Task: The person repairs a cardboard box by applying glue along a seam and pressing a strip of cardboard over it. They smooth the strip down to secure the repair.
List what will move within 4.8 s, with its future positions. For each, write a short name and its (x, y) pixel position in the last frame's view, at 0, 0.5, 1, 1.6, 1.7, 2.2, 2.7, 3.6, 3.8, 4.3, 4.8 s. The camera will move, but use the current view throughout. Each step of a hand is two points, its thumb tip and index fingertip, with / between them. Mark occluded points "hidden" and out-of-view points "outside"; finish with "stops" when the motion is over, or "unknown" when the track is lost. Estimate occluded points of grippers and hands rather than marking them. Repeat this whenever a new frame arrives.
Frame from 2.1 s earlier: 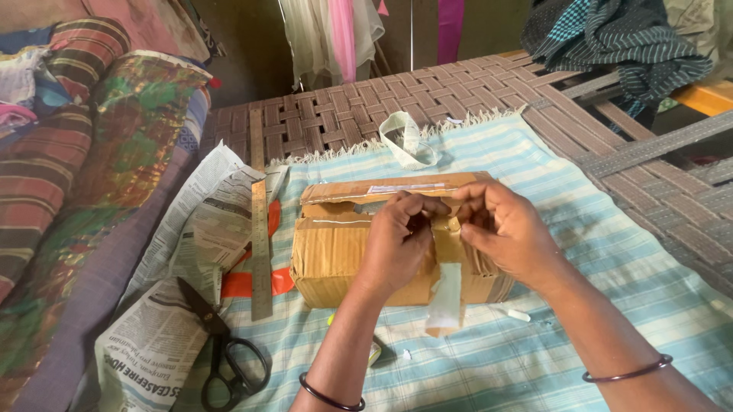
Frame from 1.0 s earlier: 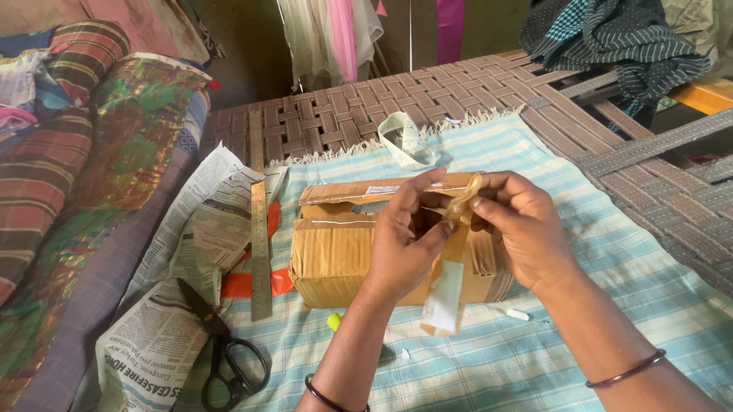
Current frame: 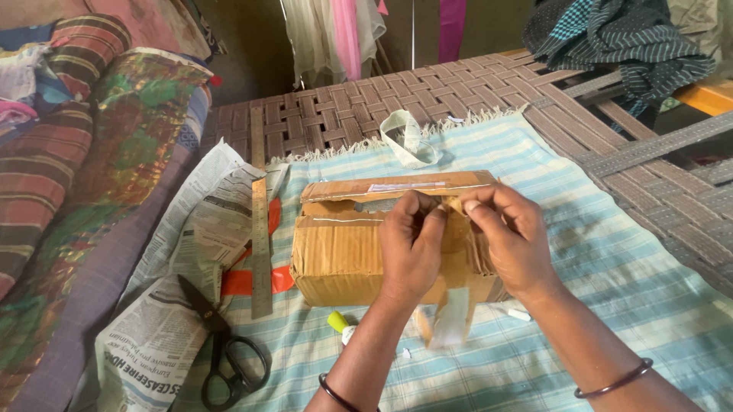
brown cardboard tape strip with white label: (455, 272) (451, 278) (446, 278) (462, 261) (458, 259) (454, 250) (461, 260) (458, 243) (458, 250) (451, 260) (449, 194)
left hand: (439, 204)/(435, 217) (444, 212)/(440, 206) (436, 206)/(440, 212) (478, 251)/(476, 241) (473, 251)/(470, 244) (469, 229)/(460, 221) (456, 209)/(449, 225) (448, 212)/(443, 226) (451, 212)/(445, 228) (467, 230)/(472, 230) (393, 205)/(399, 195)
right hand: (471, 206)/(462, 204) (461, 213)/(460, 211) (480, 196)/(467, 202) (492, 186)/(490, 188) (491, 190)/(488, 192) (480, 211)/(479, 211) (480, 210)/(469, 208) (472, 217)/(478, 225) (479, 216)/(480, 224) (488, 211)/(468, 195) (542, 183)/(536, 177)

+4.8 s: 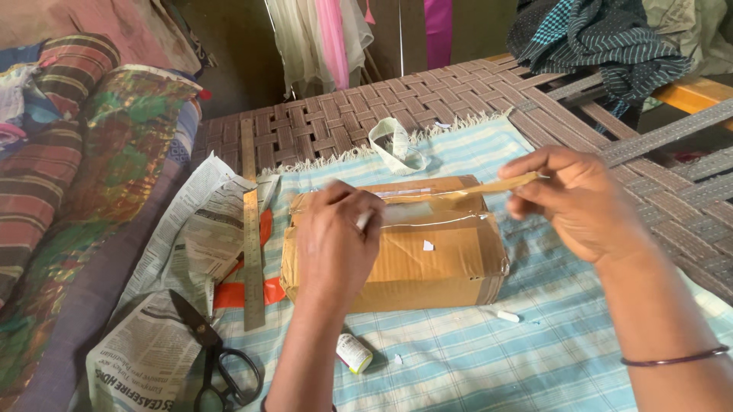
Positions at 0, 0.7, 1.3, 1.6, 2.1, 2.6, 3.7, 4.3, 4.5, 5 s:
brown cardboard tape strip with white label: (428, 200) (378, 194) (406, 204) (402, 194) (418, 203) (427, 211) (424, 197) (427, 206) (419, 216) (411, 226)
left hand: (373, 213)/(379, 203) (369, 203)/(359, 190) (408, 217)/(332, 161) (351, 193)/(335, 186) (362, 193)/(384, 210) (405, 204)/(401, 208) (416, 218)/(398, 224) (418, 223)/(399, 220) (383, 224)/(388, 206) (347, 220)/(352, 194)
right hand: (518, 186)/(512, 180) (478, 195)/(477, 189) (447, 234)/(449, 220) (458, 213)/(463, 212) (457, 221)/(465, 231) (443, 226)/(449, 217) (441, 213)/(438, 213) (456, 210)/(453, 210) (478, 188)/(466, 179) (468, 247)/(459, 242)

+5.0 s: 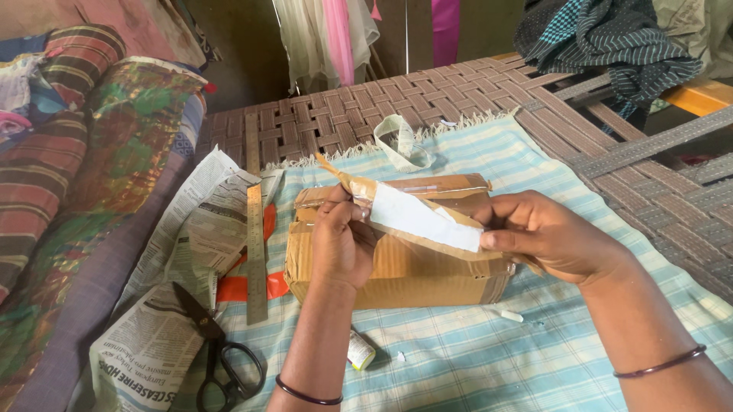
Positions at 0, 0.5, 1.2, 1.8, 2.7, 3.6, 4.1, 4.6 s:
brown cardboard tape strip with white label: (426, 220) (428, 218) (431, 201) (436, 177) (435, 185) (434, 184) (428, 190) (428, 242)
left hand: (361, 213)/(368, 187) (374, 203)/(371, 194) (361, 195)/(335, 181) (444, 222)/(438, 213) (431, 215)/(431, 219) (439, 226)/(435, 209) (416, 209)/(412, 183) (404, 240)/(399, 232)
right hand: (484, 242)/(474, 237) (484, 239)/(477, 235) (472, 233)/(467, 228) (466, 221)/(454, 211) (462, 225)/(447, 215) (454, 226)/(442, 216) (459, 226)/(445, 217) (483, 241)/(469, 236)

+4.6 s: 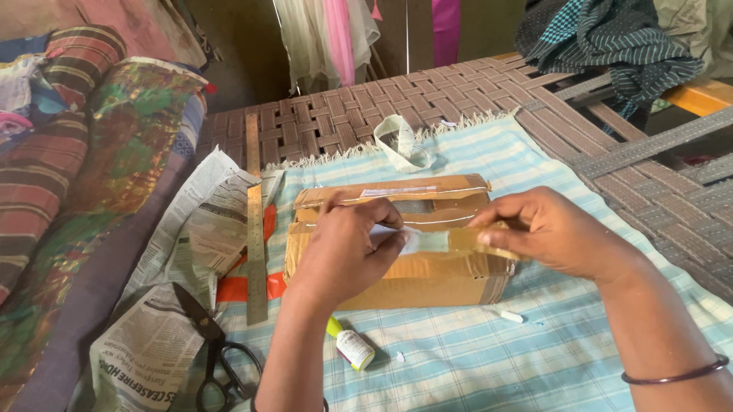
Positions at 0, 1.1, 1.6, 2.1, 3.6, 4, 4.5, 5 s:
brown cardboard tape strip with white label: (426, 241) (432, 194) (421, 170) (418, 179) (410, 205) (410, 205) (410, 205) (409, 212)
left hand: (402, 239)/(397, 231) (378, 209)/(382, 194) (342, 185)/(342, 171) (341, 184)/(337, 171) (343, 206)/(323, 179) (343, 207)/(319, 176) (345, 211)/(324, 180) (343, 221)/(341, 189)
right hand: (481, 240)/(467, 235) (515, 187)/(506, 174) (515, 178)/(506, 164) (509, 173)/(506, 163) (492, 193)/(499, 179) (490, 200)/(494, 184) stops

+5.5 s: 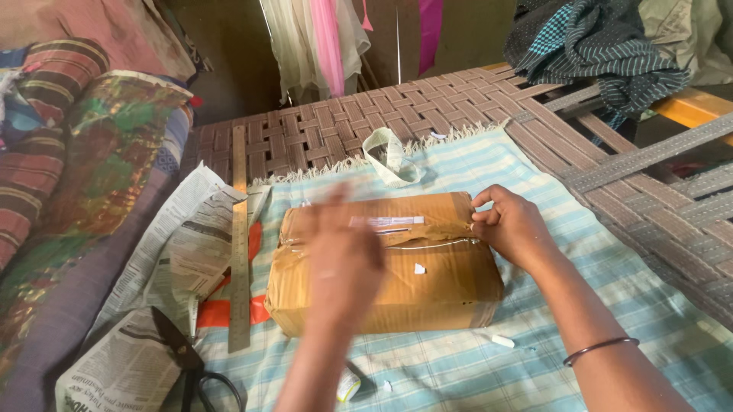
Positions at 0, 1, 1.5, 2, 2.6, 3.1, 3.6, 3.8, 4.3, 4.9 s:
brown cardboard tape strip with white label: (389, 236) (373, 242) stops
left hand: (367, 236)/(376, 199) (426, 231)/(429, 227) (434, 240)/(430, 227) (430, 232)/(433, 229) (433, 248)/(434, 243) (438, 247)/(444, 235) (435, 242)/(439, 236) (434, 242)/(435, 239) (432, 238)/(431, 235) (435, 241)/(437, 229)
right hand: (477, 226)/(478, 209) (478, 222)/(467, 218) (473, 223)/(467, 218) (478, 217)/(462, 209) (482, 224)/(466, 217) (476, 227)/(469, 221) (476, 235)/(472, 225) (480, 238)/(469, 218) (483, 242)/(469, 226) (479, 234)/(474, 228)

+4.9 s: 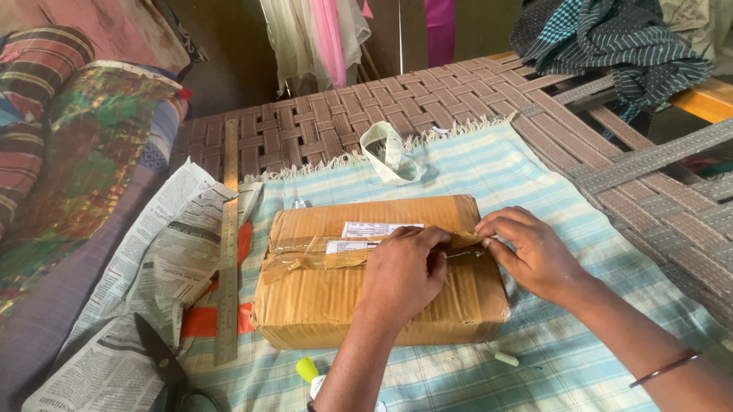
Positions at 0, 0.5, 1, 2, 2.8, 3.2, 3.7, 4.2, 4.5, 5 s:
left hand: (440, 254)/(442, 240) (435, 255)/(435, 250) (433, 270)/(436, 258) (428, 270)/(434, 251) (395, 262)/(401, 250) (400, 274)/(415, 261) (409, 253)/(410, 249) (406, 249)/(408, 247) (401, 268)/(409, 250) (392, 264)/(403, 261)
right hand: (487, 245)/(482, 238) (492, 253)/(485, 244) (512, 261)/(485, 252) (455, 294)/(464, 233) (450, 328)/(463, 251) (449, 326)/(448, 260) (436, 331)/(441, 272) (427, 316)/(451, 271) (431, 310)/(444, 255) (430, 317)/(450, 267)

